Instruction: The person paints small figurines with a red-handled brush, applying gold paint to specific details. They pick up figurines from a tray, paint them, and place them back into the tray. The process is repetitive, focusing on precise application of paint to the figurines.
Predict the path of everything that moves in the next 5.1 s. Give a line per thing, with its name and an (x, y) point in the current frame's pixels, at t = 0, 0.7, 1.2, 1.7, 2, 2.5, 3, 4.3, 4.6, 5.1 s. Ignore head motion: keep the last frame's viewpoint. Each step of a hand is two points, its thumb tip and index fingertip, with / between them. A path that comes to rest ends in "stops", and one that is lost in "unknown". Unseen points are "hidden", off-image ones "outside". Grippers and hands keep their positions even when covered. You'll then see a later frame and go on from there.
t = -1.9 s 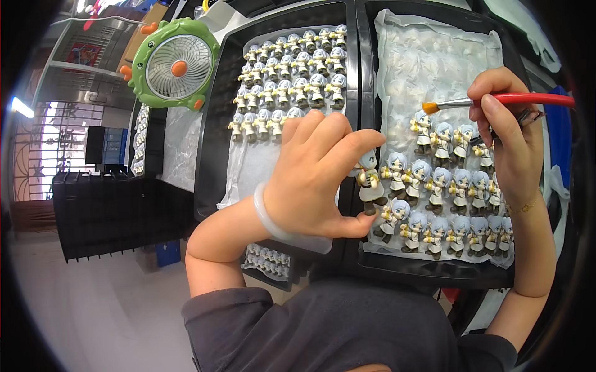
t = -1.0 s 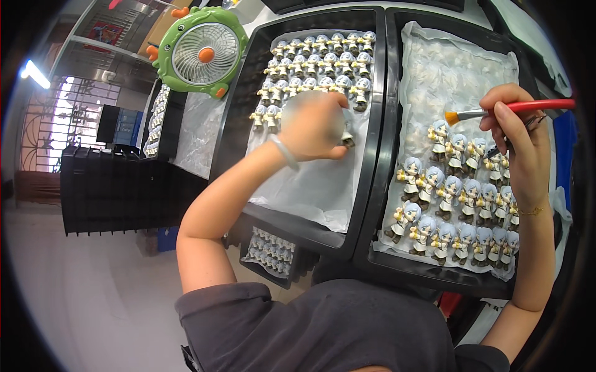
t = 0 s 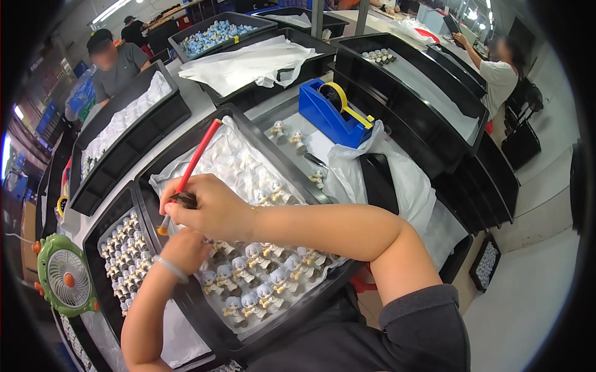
red-handled paintbrush: (191, 170) (190, 177) (191, 195) (191, 200) (196, 196) (196, 196) (201, 160) (196, 185) stops
small dark hand tool: (185, 200) (187, 202) (204, 226) (204, 231) (211, 217) (213, 215) (211, 196) (209, 213) stops
blue-haired figurine: (190, 266) (161, 297) (159, 309) (173, 305) (109, 300) (141, 332) (134, 334) stops
blue-haired figurine: (224, 243) (224, 243) (224, 243) (224, 243) (224, 243) (224, 243) (224, 243) (156, 314) (168, 307) (171, 308)
left hand: (204, 249)/(205, 230) (163, 316)/(154, 275) (190, 328)/(145, 285) (196, 316)/(165, 284) (128, 310)/(99, 282) (149, 346)/(134, 326) (191, 274)/(190, 259) (189, 329)/(151, 287) (191, 317)/(161, 278) (200, 317)/(164, 279)
right hand: (170, 209)/(171, 212) (169, 214)/(167, 218) (181, 208)/(181, 214) (184, 209)/(183, 214) (192, 198)/(188, 204) (193, 194)/(188, 200) (184, 179)/(179, 184) (186, 197)/(185, 202) stops

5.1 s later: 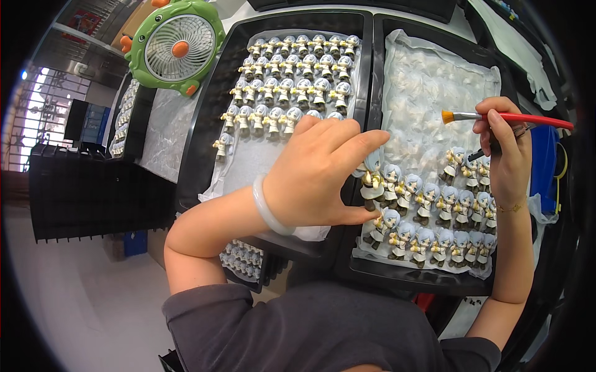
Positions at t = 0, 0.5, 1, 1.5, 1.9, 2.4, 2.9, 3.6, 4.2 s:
red-handled paintbrush: (508, 117) (505, 116) (499, 114) (521, 102) (533, 110) (535, 112) (519, 117) (511, 119) (508, 118)
small dark hand tool: (492, 146) (492, 146) (498, 145) (510, 139) (523, 119) (525, 121) (514, 134) stops
blue-haired figurine: (372, 180) (297, 100) (238, 153) hidden hidden hidden (240, 149) stops
blue-haired figurine: (453, 165) (453, 165) (453, 165) (453, 165) (444, 165) (445, 157) (374, 163) (375, 182) (376, 177)
left hand: (361, 207)/(386, 138) (310, 145)/(309, 63) (235, 172)/(240, 137) (301, 140)/(315, 119) (453, 155)/(452, 144) (451, 152)/(450, 138) (356, 212)/(387, 106) (358, 217)/(394, 148) (354, 200)/(384, 142)
right hand: (494, 112)/(478, 106) (494, 111)/(480, 105) (503, 110)/(485, 103) (514, 93)/(502, 89) (507, 94)/(494, 86) (508, 97)/(495, 88) (492, 110)/(481, 105) (487, 112)/(475, 110) (486, 113)/(473, 109)

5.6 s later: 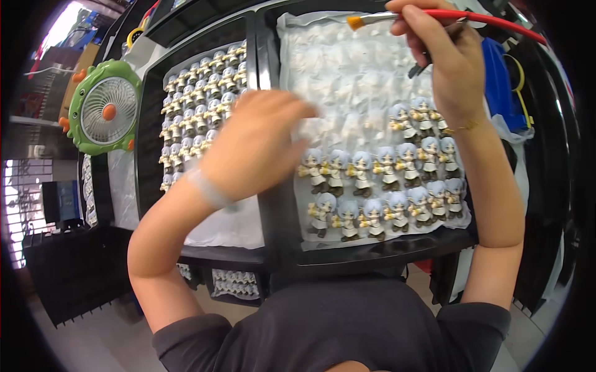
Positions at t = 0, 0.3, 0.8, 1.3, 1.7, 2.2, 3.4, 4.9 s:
red-handled paintbrush: (447, 14) (446, 15) (426, 33) (413, 41) (411, 42) (407, 43) (468, 20) (417, 47)
small dark hand tool: (430, 54) (437, 30) (425, 53) (417, 61) (418, 61) (416, 63) (454, 29) (416, 63)
blue-haired figurine: (401, 122) (400, 122) (253, 156) (253, 185) (265, 179) (266, 178) hidden (190, 186)
blue-haired figurine: (423, 116) (423, 116) (423, 116) (423, 116) (423, 116) (423, 116) (423, 116) (265, 196)
left hand: (277, 147)/(289, 117) (394, 112)/(379, 97) (263, 206)/(257, 104) (271, 221)/(242, 147) (266, 205)/(269, 141) (274, 204)/(266, 135) (376, 131)/(389, 109) (277, 210)/(258, 172)
right hand: (410, 11)/(396, 12) (400, 10)/(388, 12) (385, 33)/(367, 34) (376, 45)/(362, 48) (374, 47)/(360, 49) (375, 48)/(361, 49) (418, 7)/(407, 3) (375, 48)/(363, 46)

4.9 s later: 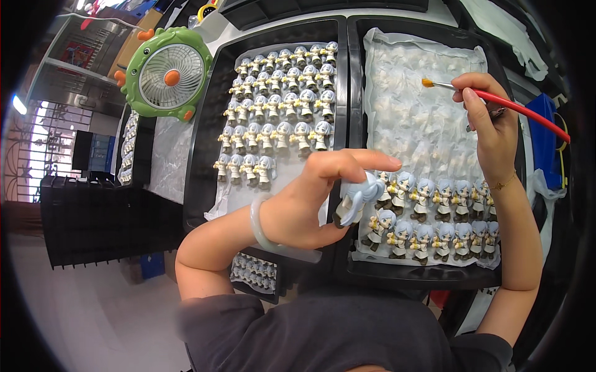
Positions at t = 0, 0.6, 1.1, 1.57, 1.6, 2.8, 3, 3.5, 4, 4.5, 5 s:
red-handled paintbrush: (498, 100) (495, 98) (489, 97) (489, 95) (489, 95) (548, 107) (545, 106) (508, 98) (501, 96) (497, 95) (495, 94)
small dark hand tool: (495, 113) (495, 115) (495, 115) (498, 115) (499, 114) (528, 109) (530, 112) (510, 116) stops
blue-haired figurine: (359, 199) (355, 192) (352, 200) (273, 132) (273, 142) hidden hidden (277, 171) stops
blue-haired figurine: hidden hidden hidden hidden hidden (463, 141) (409, 120) (344, 177) (360, 196) (353, 198) (352, 198)
left hand: (352, 215)/(366, 176) (352, 212)/(367, 155) (362, 230)/(341, 176) (286, 162)/(278, 111) (282, 167)/(276, 120) (465, 127)/(465, 115) (409, 125)/(415, 90) (344, 221)/(352, 124) (348, 226)/(374, 155) (356, 218)/(354, 160) (358, 220)/(350, 161)
right hand: (466, 91)/(455, 86) (466, 93)/(455, 85) (468, 93)/(456, 88) (471, 90)/(457, 82) (472, 90)/(457, 81) (512, 77)/(505, 66) (508, 79)/(496, 65) (482, 89)/(470, 80) stops

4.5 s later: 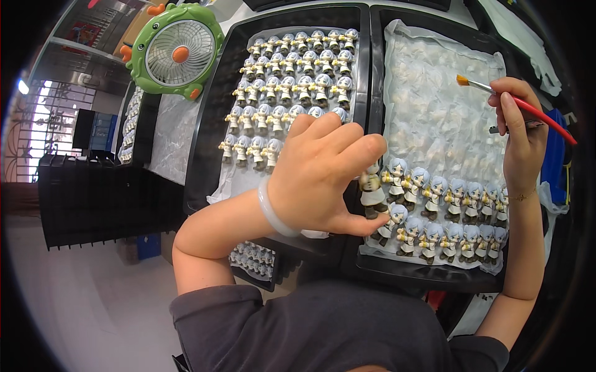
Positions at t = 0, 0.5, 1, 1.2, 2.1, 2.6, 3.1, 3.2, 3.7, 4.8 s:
red-handled paintbrush: (520, 103) (518, 102) (518, 100) (527, 100) (508, 91) (507, 95) (525, 108) (526, 109) (519, 104) (533, 101)
small dark hand tool: (527, 126) (527, 124) (527, 122) (534, 123) (494, 97) (489, 99) (520, 121) (521, 124) (523, 124) (529, 116)
blue-haired figurine: (372, 189) (372, 189) (308, 159) (308, 158) hidden hidden hidden (309, 154) stops
blue-haired figurine: (397, 178) (397, 178) (397, 178) (397, 178) (388, 175) (363, 161) (361, 171) (370, 183) (371, 187) hidden
left hand: (371, 210)/(377, 149) (373, 213)/(373, 150) (308, 175)/(314, 132) (301, 180)/(312, 137) (377, 177)/(388, 160) (334, 183)/(359, 118) (351, 223)/(377, 126) (356, 223)/(391, 142) (363, 215)/(386, 152) (400, 169)/(407, 147)
right hand: (505, 96)/(492, 84) (504, 95)/(491, 82) (505, 93)/(491, 80) (512, 91)/(500, 80) (485, 88)/(486, 78) (477, 89)/(475, 84) (497, 95)/(487, 87) (498, 96)/(487, 87) (501, 97)/(489, 88) (507, 87)/(493, 74)

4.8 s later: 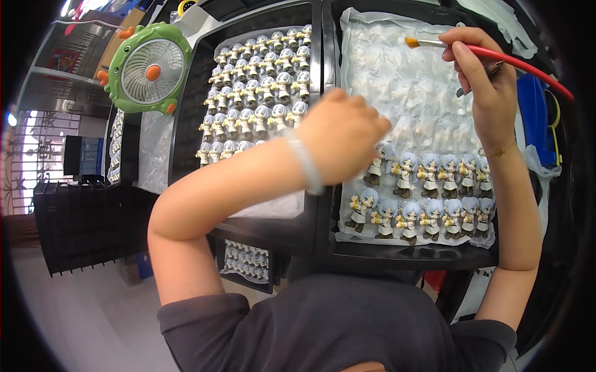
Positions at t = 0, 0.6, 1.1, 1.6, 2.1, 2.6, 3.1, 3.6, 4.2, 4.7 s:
red-handled paintbrush: (491, 55) (483, 58) (482, 59) (478, 61) (469, 64) (451, 59) (469, 46) (492, 44) (474, 62) (463, 67)
small dark hand tool: (490, 72) (477, 70) (476, 74) (480, 78) (479, 83) (463, 92) (471, 82) (482, 53) (468, 76) (466, 82)
blue-haired figurine: (379, 162) (337, 148) (340, 162) (336, 162) (332, 161) (196, 183) (203, 187) (203, 184) (202, 179) (202, 179)
blue-haired figurine: (404, 173) (404, 173) (404, 173) (404, 173) (404, 173) (404, 173) (404, 173) (401, 178) (330, 151) (327, 168)
left hand: (364, 152)/(369, 129) (329, 195)/(356, 106) (334, 198)/(356, 120) (337, 186)/(344, 126) (335, 187)/(334, 124) (199, 197)/(197, 165) (202, 198)/(205, 164) (411, 168)/(406, 151) (325, 200)/(330, 118) (338, 205)/(331, 127)
right hand: (457, 46)/(442, 37) (446, 49)/(434, 48) (447, 54)/(435, 51) (448, 57)/(435, 54) (445, 64)/(431, 64) (461, 60)/(448, 54) (469, 44)/(453, 36) (456, 37)/(448, 39) (433, 60)/(424, 58) (431, 67)/(421, 69)

